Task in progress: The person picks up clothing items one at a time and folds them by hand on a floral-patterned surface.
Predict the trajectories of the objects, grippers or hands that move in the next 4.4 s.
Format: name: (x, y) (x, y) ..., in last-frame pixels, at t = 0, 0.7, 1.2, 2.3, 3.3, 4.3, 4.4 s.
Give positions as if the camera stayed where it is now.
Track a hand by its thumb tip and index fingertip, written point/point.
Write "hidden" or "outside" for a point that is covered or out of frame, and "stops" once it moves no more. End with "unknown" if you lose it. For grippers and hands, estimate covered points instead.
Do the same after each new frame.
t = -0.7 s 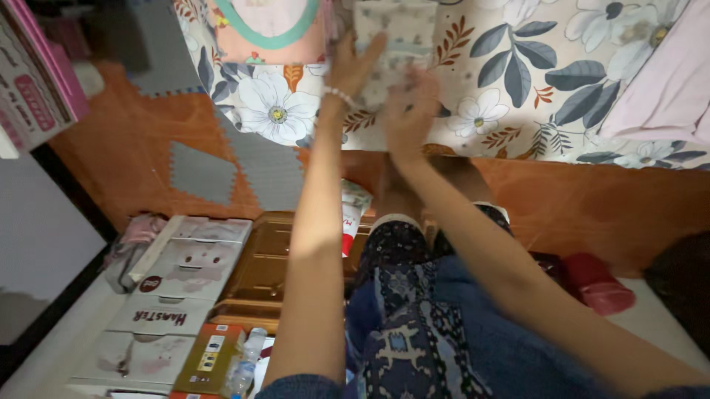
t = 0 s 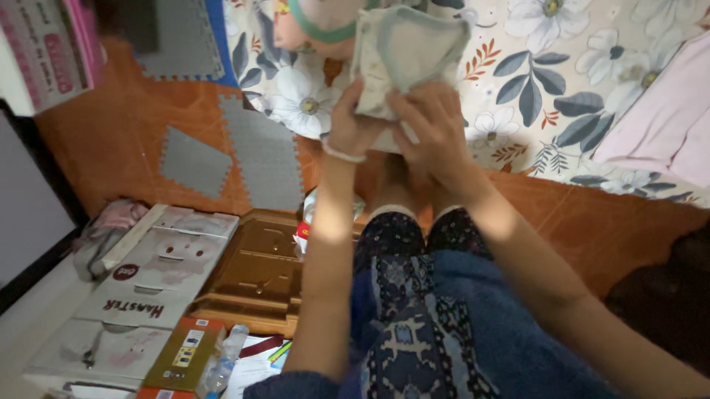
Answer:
white baby shirt with light blue trim: (407, 67) (334, 18) outside outside stops
pale pink garment: (668, 116) (668, 116) (668, 116) outside (703, 262) (558, 45) (558, 52)
left hand: (355, 90)/(376, 72) outside outside (653, 48)/(691, 45) (533, 204)/(549, 202) outside outside
right hand: (400, 123)/(395, 98) (378, 3)/outside (386, 3)/outside (637, 146)/(655, 136) (686, 317)/(708, 288) (631, 26)/(635, 27) (628, 41)/(634, 42)

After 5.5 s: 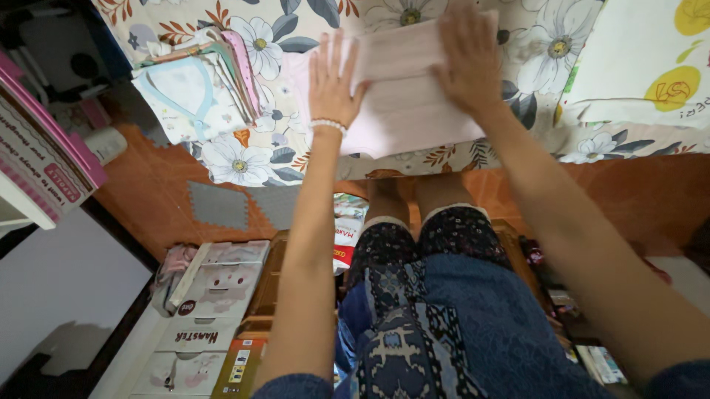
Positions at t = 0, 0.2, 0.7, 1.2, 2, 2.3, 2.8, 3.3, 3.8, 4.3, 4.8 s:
pale pink garment: (397, 89) (400, 88) (390, 84) (394, 72) (397, 73) (400, 72) (397, 72) (407, 70) (427, 76) (427, 81) (430, 77)
left hand: (369, 79)/(355, 40) (362, 83)/(335, 39) (333, 150)/(336, 134) (319, 112)/(313, 122) (412, 105)/(429, 75) (416, 107)/(431, 77) (427, 120)/(449, 93) (364, 59)/(361, 34) (348, 108)/(352, 104) (344, 110)/(344, 93) unknown
right hand: (435, 63)/(444, 19) (461, 63)/(473, 24) (480, 126)/(473, 121) (479, 84)/(488, 69) (494, 92)/(495, 87) (504, 82)/(503, 79) (505, 90)/(517, 88) (486, 44)/(507, 23) (504, 110)/(519, 108) (521, 96)/(525, 87) (507, 39)/(512, 34)

